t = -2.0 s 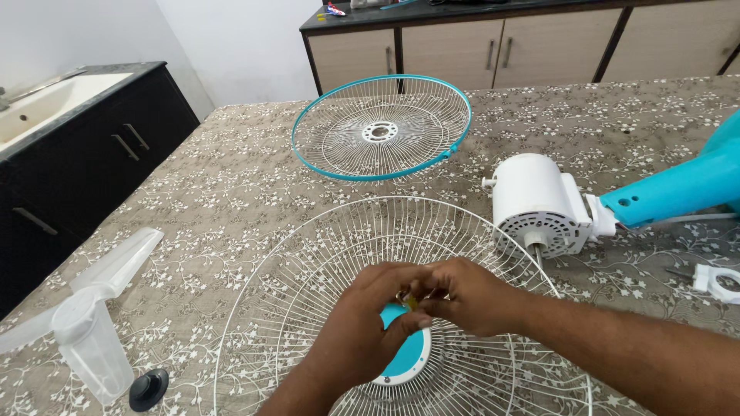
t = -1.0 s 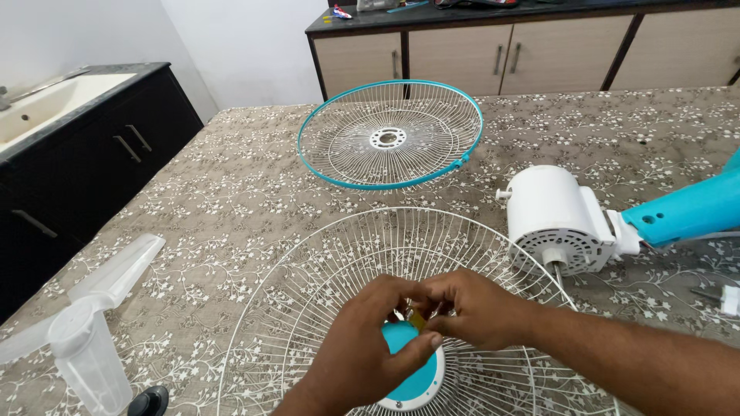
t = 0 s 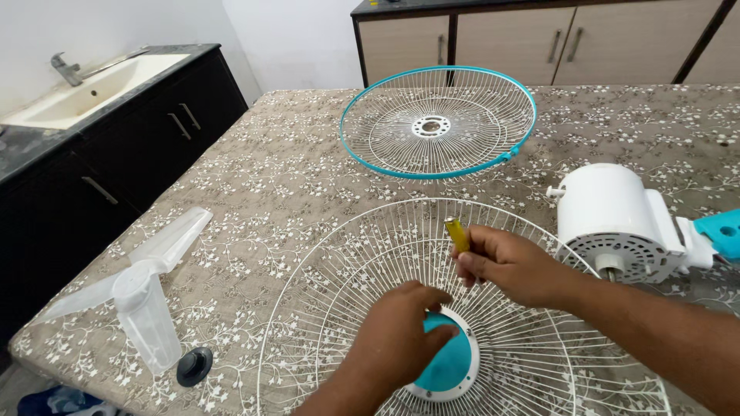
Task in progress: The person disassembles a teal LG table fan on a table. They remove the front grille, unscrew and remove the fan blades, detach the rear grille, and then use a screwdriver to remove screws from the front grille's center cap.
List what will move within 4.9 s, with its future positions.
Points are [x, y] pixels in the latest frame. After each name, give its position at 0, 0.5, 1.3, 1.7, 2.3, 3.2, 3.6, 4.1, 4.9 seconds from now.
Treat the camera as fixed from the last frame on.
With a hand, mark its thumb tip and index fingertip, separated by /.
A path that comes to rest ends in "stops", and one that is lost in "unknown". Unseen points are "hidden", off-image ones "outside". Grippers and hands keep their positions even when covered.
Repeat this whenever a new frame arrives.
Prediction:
yellow-handled screwdriver: [461, 243] [446, 276] [451, 286] [448, 294] [409, 279] [402, 288] [402, 300] [395, 294] [387, 326]
white wire fan grille with teal center cap: [438, 354] [438, 354] [431, 359] [437, 384] stops
left hand: [454, 330]/[445, 297] [455, 332]/[455, 315] [269, 309]/[279, 309] [291, 275]/[284, 272] [402, 376]/[391, 313] [401, 373]/[388, 309] [406, 318]/[419, 270] [409, 302]/[398, 291] [389, 311]/[372, 300]
right hand: [460, 260]/[455, 264] [451, 289]/[453, 294] [459, 300]/[463, 308] [455, 310]/[459, 307] [396, 299]/[406, 291] [390, 306]/[409, 294] [393, 316]/[402, 306] [391, 320]/[396, 314] outside/[469, 386]

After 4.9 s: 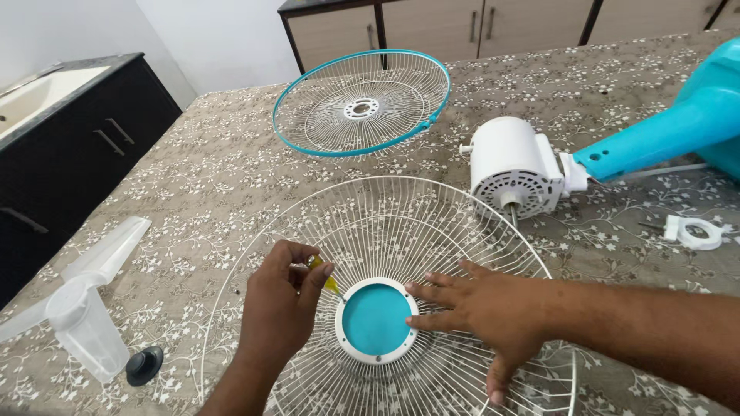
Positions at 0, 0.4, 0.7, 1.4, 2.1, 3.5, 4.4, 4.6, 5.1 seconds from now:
yellow-handled screwdriver: [328, 281] [330, 291] [339, 293] [349, 284] [371, 292] [364, 299] [354, 288] [355, 286] [350, 279]
left hand: [328, 267]/[313, 261] [325, 276]/[311, 271] [334, 276]/[320, 267] [375, 277]/[344, 285] [355, 305]/[379, 268] [364, 303]/[374, 278] [372, 293]/[342, 288] [366, 299]/[355, 269] [372, 297]/[335, 277]
right hand: [505, 404]/[413, 322] outside/[426, 350] outside/[435, 363] [366, 318]/[359, 289] [378, 305]/[365, 306] [363, 310]/[352, 309] [356, 307]/[356, 296] [355, 304]/[354, 303] [355, 296]/[353, 294]

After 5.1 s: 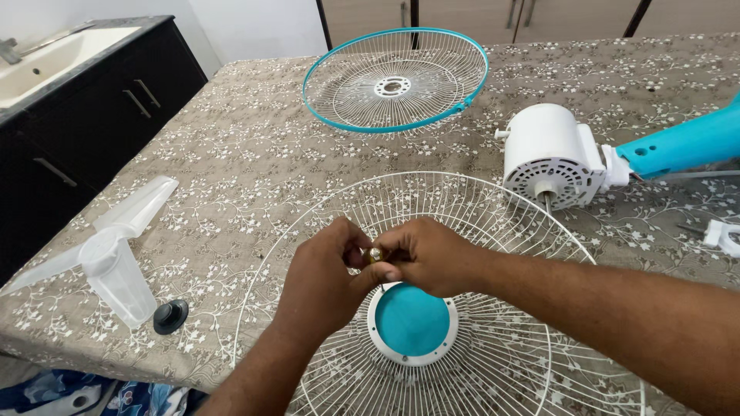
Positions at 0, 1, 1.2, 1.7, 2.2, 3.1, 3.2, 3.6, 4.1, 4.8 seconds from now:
yellow-handled screwdriver: [376, 257] [437, 264] [436, 265] [431, 244] [401, 296] [451, 265] [451, 264] [454, 261] [522, 174] [548, 192]
small metal screw: hidden hidden hidden hidden hidden hidden hidden [403, 296] [420, 339] [420, 339]
left hand: [399, 275]/[362, 253] [386, 297]/[380, 294] [386, 291]/[369, 287] [369, 335]/[355, 271] [382, 392]/[363, 287] [350, 278]/[343, 280] [345, 275]/[338, 276] [392, 297]/[393, 296] [295, 282]/[271, 253] [245, 266]/[241, 255]
right hand: [380, 274]/[377, 272] [440, 285]/[434, 254] [438, 284]/[431, 253] [424, 261]/[432, 257] [386, 292]/[389, 288] [446, 281]/[457, 275] [445, 283]/[457, 277] [444, 278]/[456, 272] [496, 197]/[526, 183] [525, 220]/[555, 202]

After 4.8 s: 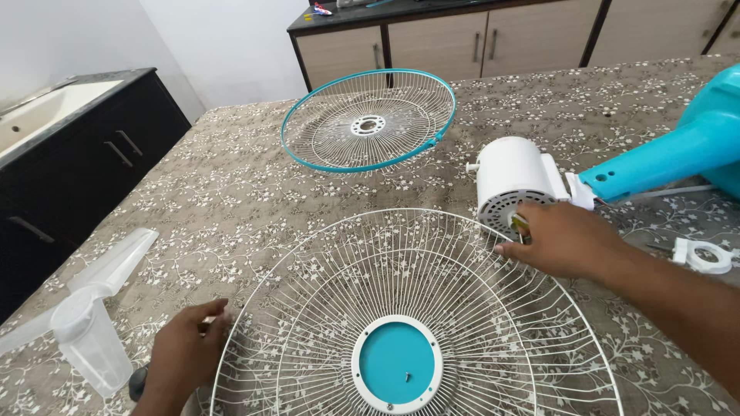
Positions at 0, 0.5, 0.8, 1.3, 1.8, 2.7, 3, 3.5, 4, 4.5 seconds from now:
yellow-handled screwdriver: [519, 223] [442, 280] [418, 325] [379, 352] [376, 362] [378, 376] [371, 383] [366, 385] [372, 399] hidden
left hand: [226, 316]/[223, 304] [228, 282]/[224, 284] [364, 347]/[363, 343] outside/[365, 328] outside/[365, 333] [372, 367]/[380, 362] [384, 387]/[377, 361] [382, 415]/[368, 352] [397, 412]/[379, 391] outside
right hand: [500, 252]/[527, 232] [436, 289]/[444, 298] [401, 320]/[404, 316] [371, 358]/[371, 337] [371, 377]/[379, 344] [370, 399]/[377, 394] [374, 400]/[375, 396] [370, 406]/[374, 399] outside/[378, 407] outside/[386, 415]

